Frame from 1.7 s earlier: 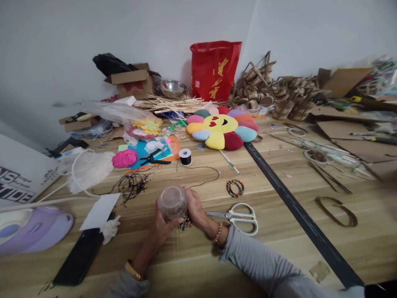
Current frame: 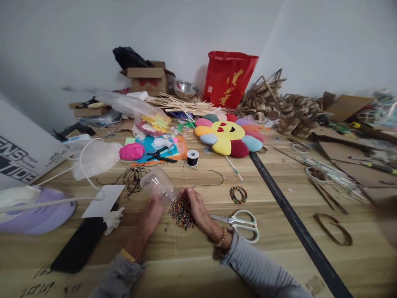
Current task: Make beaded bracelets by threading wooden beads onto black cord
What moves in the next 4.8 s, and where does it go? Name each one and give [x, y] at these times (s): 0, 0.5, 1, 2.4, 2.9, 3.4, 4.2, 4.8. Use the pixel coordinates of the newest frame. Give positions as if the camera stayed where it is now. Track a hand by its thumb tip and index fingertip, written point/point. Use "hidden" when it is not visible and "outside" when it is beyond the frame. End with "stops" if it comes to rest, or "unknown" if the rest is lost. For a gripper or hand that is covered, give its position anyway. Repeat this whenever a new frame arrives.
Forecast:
clear plastic jar: [159, 187] [152, 186] [151, 187] [149, 186] [150, 192] [157, 195] [243, 177] [265, 189]
pile of multicolored wooden beads: [182, 211] [182, 211] [182, 211] [170, 214] [164, 217] stops
left hand: [155, 192]/[164, 180] [146, 190]/[156, 179] [145, 191]/[157, 180] [141, 189]/[159, 185] [147, 195]/[164, 189] [148, 202]/[174, 198] [169, 203]/[172, 212] [158, 192]/[165, 196]
right hand: [190, 187]/[179, 196] [192, 186]/[182, 193] [195, 182]/[185, 190] [170, 223]/[172, 202] [159, 217]/[167, 181] [159, 215]/[169, 179] [244, 177]/[254, 164] [265, 188]/[276, 177]

